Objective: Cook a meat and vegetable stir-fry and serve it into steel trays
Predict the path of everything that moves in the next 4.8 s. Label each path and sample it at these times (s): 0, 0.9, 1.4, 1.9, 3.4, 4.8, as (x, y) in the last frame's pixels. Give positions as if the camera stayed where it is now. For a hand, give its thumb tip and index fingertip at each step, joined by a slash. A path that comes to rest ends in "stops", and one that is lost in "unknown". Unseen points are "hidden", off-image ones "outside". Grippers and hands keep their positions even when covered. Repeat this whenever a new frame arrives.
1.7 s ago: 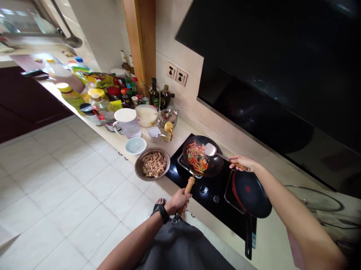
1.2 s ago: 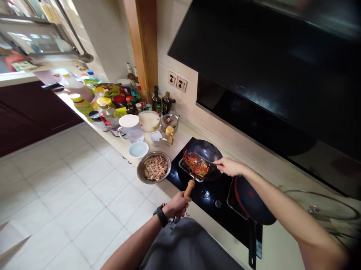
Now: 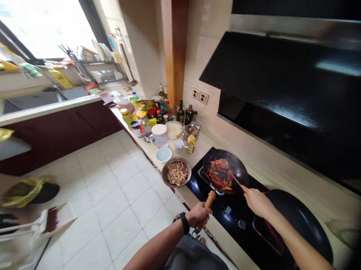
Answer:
metal spatula with wooden grip: (235, 178) (229, 178) (235, 180) (243, 193) (257, 189) (251, 174)
right hand: (245, 193)/(240, 186) (236, 191)/(232, 182) (242, 193)/(238, 188) (261, 210)/(252, 205) (280, 211)/(269, 201) (259, 181)/(258, 179)

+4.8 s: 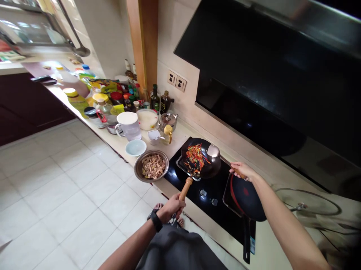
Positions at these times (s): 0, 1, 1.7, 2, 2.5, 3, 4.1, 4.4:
metal spatula with wooden grip: (224, 160) (209, 165) (211, 167) (204, 169) (209, 163) (211, 177) (208, 160) (211, 172)
left hand: (188, 205)/(183, 201) (188, 208)/(184, 202) (189, 206)/(184, 203) (188, 205)/(184, 203) (188, 201)/(185, 201) (186, 191)/(184, 199) unknown
right hand: (230, 165)/(229, 163) (218, 178)/(213, 171) (218, 178)/(215, 173) (213, 181)/(210, 175) (213, 173)/(211, 169) (221, 189)/(217, 186) (209, 171)/(208, 167) (218, 185)/(215, 184)

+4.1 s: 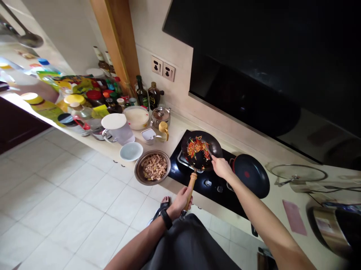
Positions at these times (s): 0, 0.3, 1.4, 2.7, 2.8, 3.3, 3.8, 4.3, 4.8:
metal spatula with wooden grip: (210, 153) (216, 165) (221, 166) (220, 164) (224, 166) (212, 156) (208, 155) (212, 160) (217, 158)
shallow steel bowl: (152, 167) (152, 167) (155, 167) (156, 174) (153, 173) (154, 167) stops
right hand: (213, 164)/(211, 159) (225, 177)/(221, 175) (229, 180)/(224, 175) (230, 175)/(228, 171) (237, 177)/(233, 172) (218, 167)/(215, 163) (215, 165)/(212, 160) (223, 164)/(221, 168) (228, 164)/(231, 169)

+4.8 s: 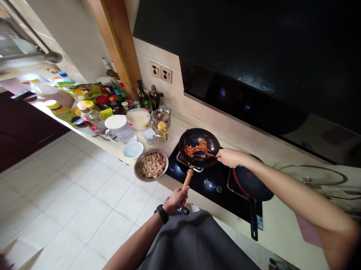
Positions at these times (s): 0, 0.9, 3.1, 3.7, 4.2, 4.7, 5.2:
metal spatula with wooden grip: (210, 154) (211, 152) (222, 159) (205, 157) (206, 157) (207, 158) (208, 155)
shallow steel bowl: (151, 165) (151, 165) hidden (204, 136) stops
left hand: (190, 184)/(186, 192) (149, 181)/(151, 183) unknown
right hand: (220, 160)/(224, 165) (217, 163)/(215, 161) (231, 178)/(229, 172) (216, 178)/(216, 171) (216, 176)/(216, 168) stops

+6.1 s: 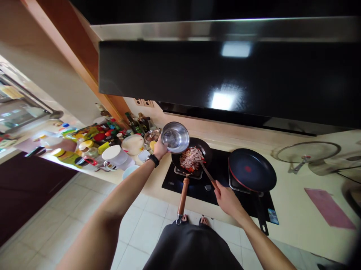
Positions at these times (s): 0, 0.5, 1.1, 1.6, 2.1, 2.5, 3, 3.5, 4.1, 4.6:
metal spatula with wooden grip: (208, 174) (204, 175) (202, 174) (202, 174) (202, 174) (202, 170) (214, 162) (218, 162) (208, 173) (215, 157)
shallow steel bowl: (175, 138) (179, 155) (247, 178) (314, 218) (310, 213) stops
left hand: (167, 143)/(163, 133) (170, 162)/(169, 158) (250, 194)/(232, 179) (246, 240)/(242, 234) (181, 222)/(180, 226) (190, 204)/(186, 197) (211, 192)/(215, 191) (219, 187)/(216, 181) (191, 197)/(189, 196) (187, 200)/(185, 199)
right hand: (214, 188)/(212, 181) (210, 192)/(212, 180) (254, 199)/(249, 205) (317, 229)/(322, 235) (300, 225)/(301, 228) (207, 190)/(206, 175) (218, 176)/(218, 169) (226, 175)/(224, 168) (220, 188)/(213, 177) (219, 171)/(217, 165)

